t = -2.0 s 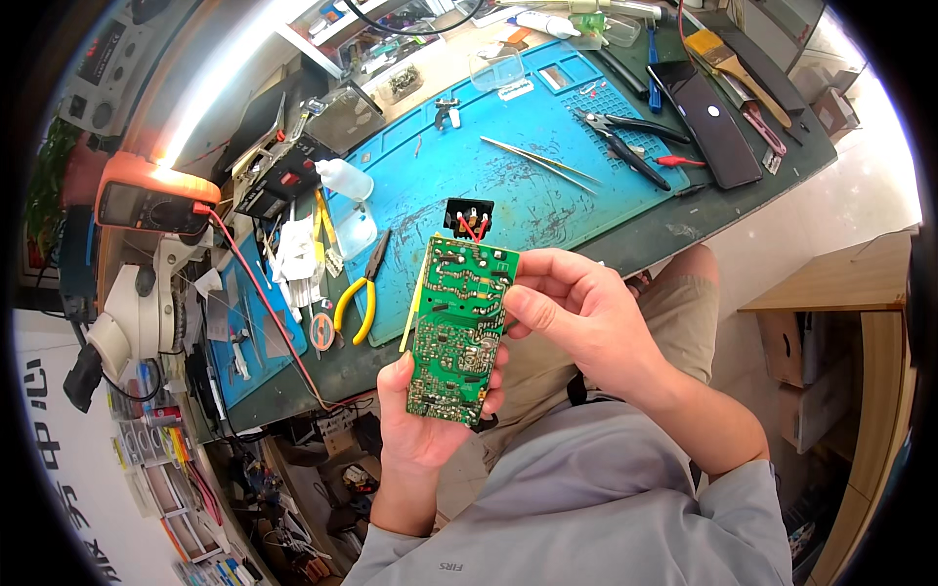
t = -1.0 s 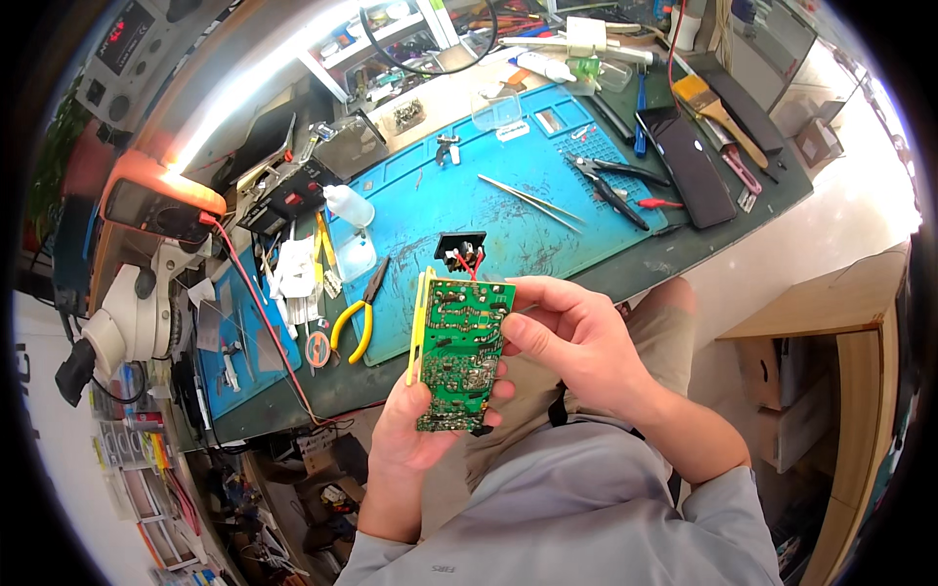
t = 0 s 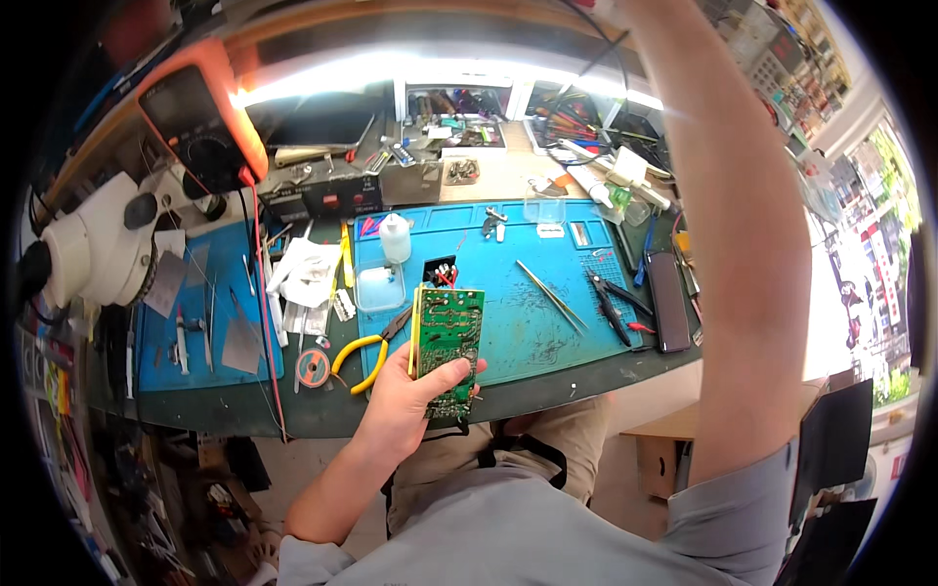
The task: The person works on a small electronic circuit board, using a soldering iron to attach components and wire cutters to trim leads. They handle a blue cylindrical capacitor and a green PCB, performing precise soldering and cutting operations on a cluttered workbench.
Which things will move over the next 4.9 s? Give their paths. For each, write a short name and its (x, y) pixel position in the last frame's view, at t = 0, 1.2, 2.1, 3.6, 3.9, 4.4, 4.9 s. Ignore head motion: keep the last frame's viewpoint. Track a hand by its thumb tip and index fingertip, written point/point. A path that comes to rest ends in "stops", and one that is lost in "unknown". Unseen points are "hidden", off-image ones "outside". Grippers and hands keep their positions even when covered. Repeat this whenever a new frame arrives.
green circuit board: (447, 349) (464, 356) hidden (461, 354) (457, 358) (502, 359) (493, 377)
blue and yellow soldering iron: hidden (589, 342) (582, 346) (585, 344) (590, 338) (619, 336) (555, 365)
left hand: (463, 367)/(460, 330) (478, 375)/(473, 360) unknown
right hand: outside (596, 336)/(585, 330) (584, 345)/(579, 335) (591, 345)/(584, 331) (597, 354)/(591, 321) (582, 389)/(602, 333) (527, 391)/(522, 371)

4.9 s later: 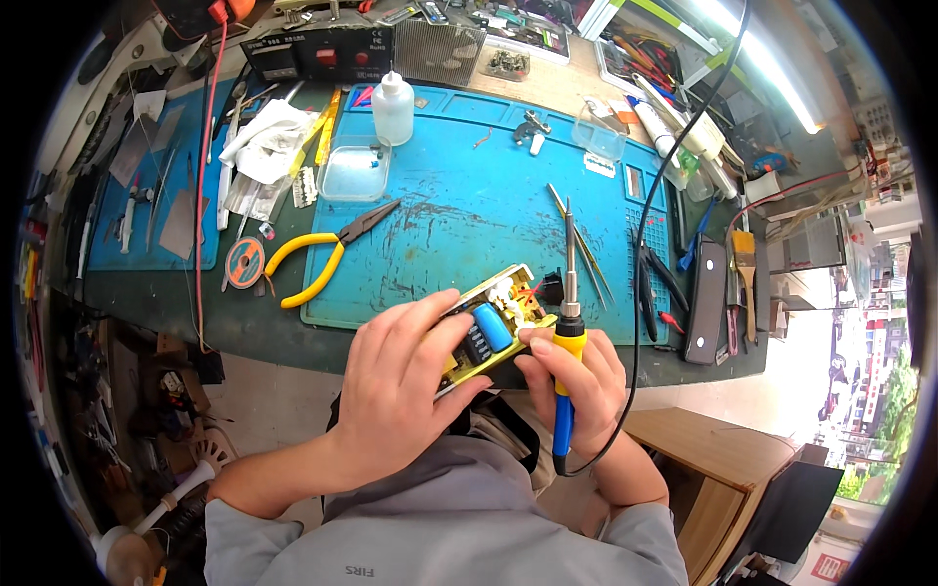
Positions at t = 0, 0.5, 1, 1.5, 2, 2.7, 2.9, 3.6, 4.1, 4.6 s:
green circuit board: (484, 331) (483, 330) (485, 327) (503, 347) (501, 344) (484, 324) (480, 321) (428, 306) (459, 331) (469, 293)
blue and yellow soldering iron: (569, 341) (549, 356) (550, 359) (570, 396) (569, 382) (599, 340) (593, 334) (629, 328) (591, 296) (577, 269)
left hand: (470, 384)/(467, 314) (469, 375)/(490, 337) (465, 371)/(495, 333) (484, 378)/(501, 352) (480, 382)/(499, 349) (457, 371)/(478, 303) (450, 360)/(479, 295) (399, 289)/(439, 269) (436, 305)/(467, 296) (461, 291)/(453, 259)
right hand: (521, 361)/(525, 338) (514, 373)/(501, 357) (515, 375)/(502, 362) (513, 387)/(512, 391) (516, 389)/(521, 378) (539, 356)/(565, 342) (539, 346)/(570, 330) (572, 342)/(611, 325) (530, 331)/(573, 294) (521, 313)/(559, 265)

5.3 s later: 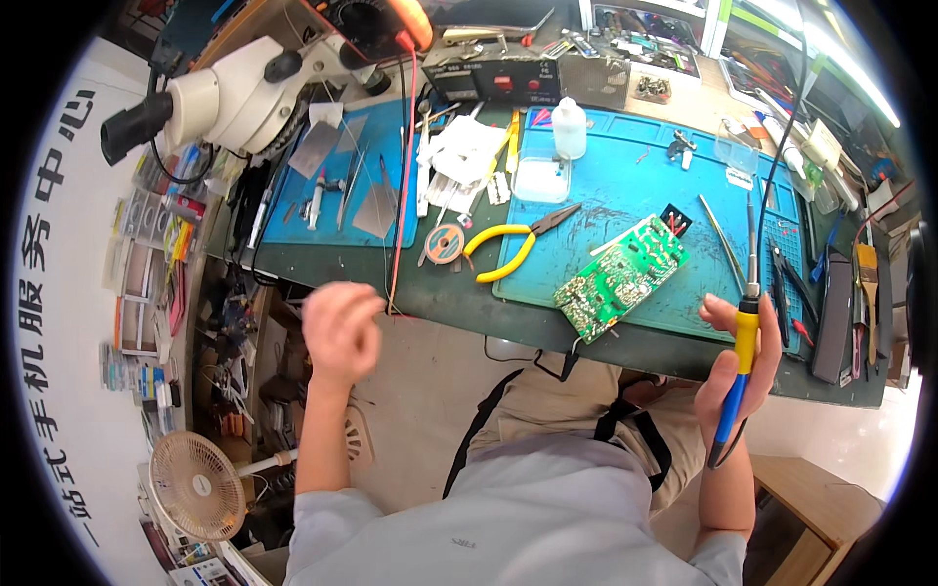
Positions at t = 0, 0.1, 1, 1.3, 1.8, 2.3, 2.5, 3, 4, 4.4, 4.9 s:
blue and yellow soldering iron: (747, 319) (754, 322) (743, 351) (730, 352) (740, 353) (718, 369) (713, 366) (706, 359) (702, 360) stops
thin solder wire: (366, 183) (366, 183) (452, 164) (487, 167) (507, 174) (502, 176) (505, 175) (507, 173) (510, 175) stops
left hand: (360, 302)/(376, 292) (394, 322)/(414, 316) (556, 269)/(587, 247) (591, 264)/(606, 245) (586, 319)/(621, 294) (601, 273)/(608, 258) (601, 276)/(608, 260) (604, 281)/(610, 262) stops
right hand: (727, 361)/(764, 287) (729, 361)/(767, 288) (734, 355)/(742, 324) (732, 349)/(734, 336) (712, 391)/(742, 339) (728, 383)/(723, 356) (722, 383)/(718, 354) (707, 362)/(708, 340) (697, 365)/(701, 341) stops

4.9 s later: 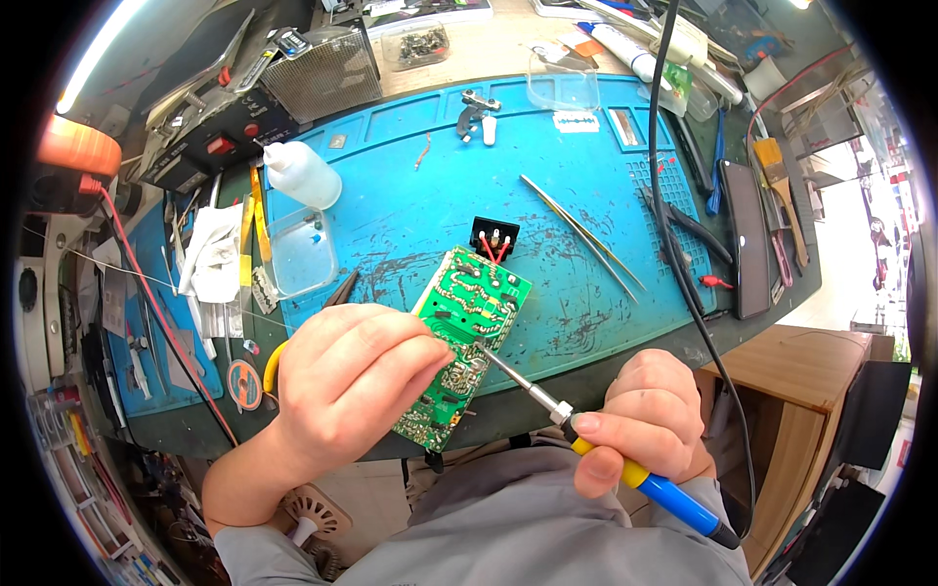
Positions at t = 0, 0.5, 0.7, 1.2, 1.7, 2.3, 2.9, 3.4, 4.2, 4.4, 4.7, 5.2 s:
blue and yellow soldering iron: (585, 438) (586, 440) (584, 440) (608, 444) (627, 386) (618, 386) (616, 385) (615, 387) (617, 389) (616, 388) (648, 390) (660, 382)
thin solder wire: (242, 309) (241, 300) (239, 299) (236, 315) (239, 302) (243, 300) (244, 299) (242, 296) (232, 302) (233, 302) (231, 305) (207, 310)
left hand: (432, 355)/(432, 345) (436, 357)/(438, 344) (432, 358)/(438, 342) (395, 354)/(411, 332) (432, 346)/(432, 332) (435, 350)/(437, 334) (434, 350)/(438, 335) (431, 349)/(436, 332) (419, 338)/(414, 324) (419, 338)/(414, 324) (415, 335)/(409, 323) (394, 338)/(395, 329)
right hand: (578, 446)/(578, 416) (579, 445)/(575, 415) (578, 445)/(574, 416) (606, 459)/(609, 421) (618, 380)/(632, 364) (607, 378)/(619, 364) (606, 377)/(619, 365) (604, 377)/(616, 366) (604, 379)/(619, 367) (605, 379)/(620, 366) (658, 406)/(657, 374) (663, 438)/(667, 364)

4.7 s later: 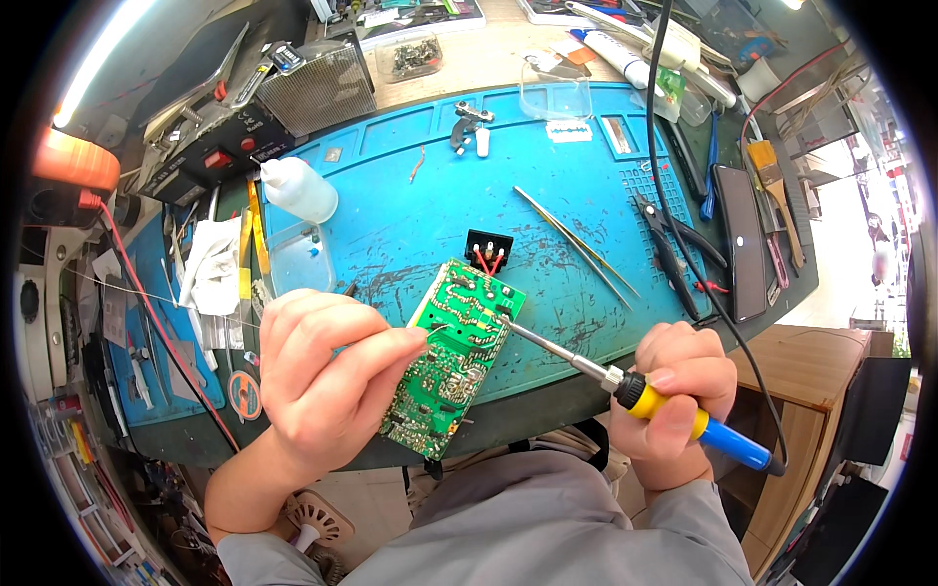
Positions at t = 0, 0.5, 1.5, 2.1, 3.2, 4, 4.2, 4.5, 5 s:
green circuit board: (451, 357) (451, 357) (451, 357) (448, 362) (441, 361) (443, 356) (426, 366) (507, 390) (523, 400)
blue and yellow soldering iron: (642, 398) (654, 391) (644, 360) (641, 357) hidden hidden hidden hidden hidden
thin solder wire: (232, 318) (209, 324) hidden hidden hidden hidden hidden hidden hidden
left hand: (412, 346)/(406, 335) (392, 349)/(392, 341) (305, 499)/(293, 471) (449, 408)/(387, 354) (426, 420)/(392, 349) (416, 412)/(388, 342) (402, 422)/(369, 359) (443, 431)/(466, 421) (456, 453)/(493, 427)
right hand: (652, 415)/(652, 382) (656, 446)/(662, 372) (601, 389)/(654, 349) (633, 408)/(659, 330) unknown

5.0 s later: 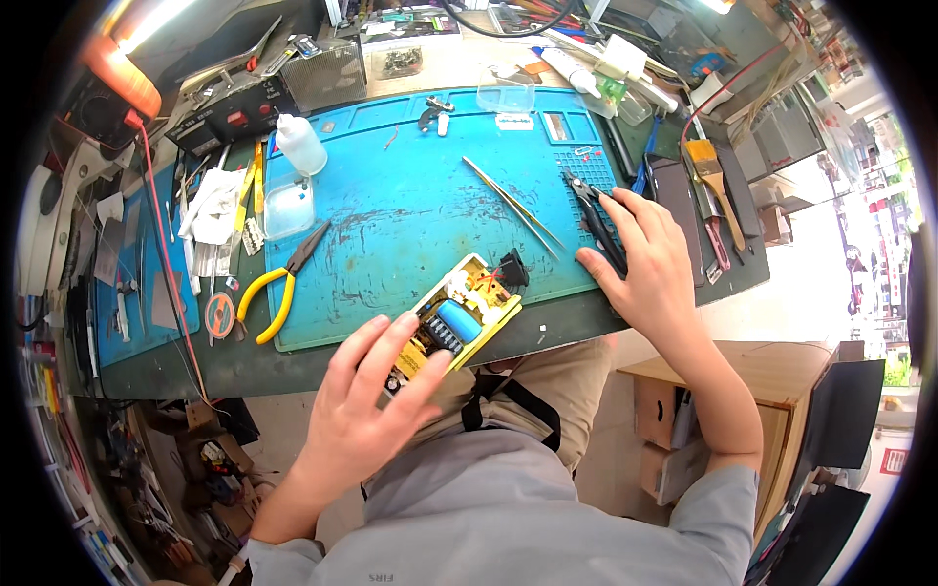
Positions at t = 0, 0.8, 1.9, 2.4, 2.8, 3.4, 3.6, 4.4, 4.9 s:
green circuit board: (456, 319) (386, 299) stops
black-handled wire cutters: (595, 215) (498, 300) (488, 281) (472, 290) (471, 290) (471, 289) (488, 282) (478, 306) (475, 306)
left hand: (400, 394)/(431, 353) (329, 333)/(351, 298) stops
right hand: (588, 250)/(610, 198) (495, 323)/(504, 259) (487, 300)/(493, 245) (479, 309)/(484, 254) (478, 310)/(484, 256) (479, 307)/(486, 261) (485, 286)/(503, 241) (477, 327)/(483, 266) (478, 324)/(484, 269)

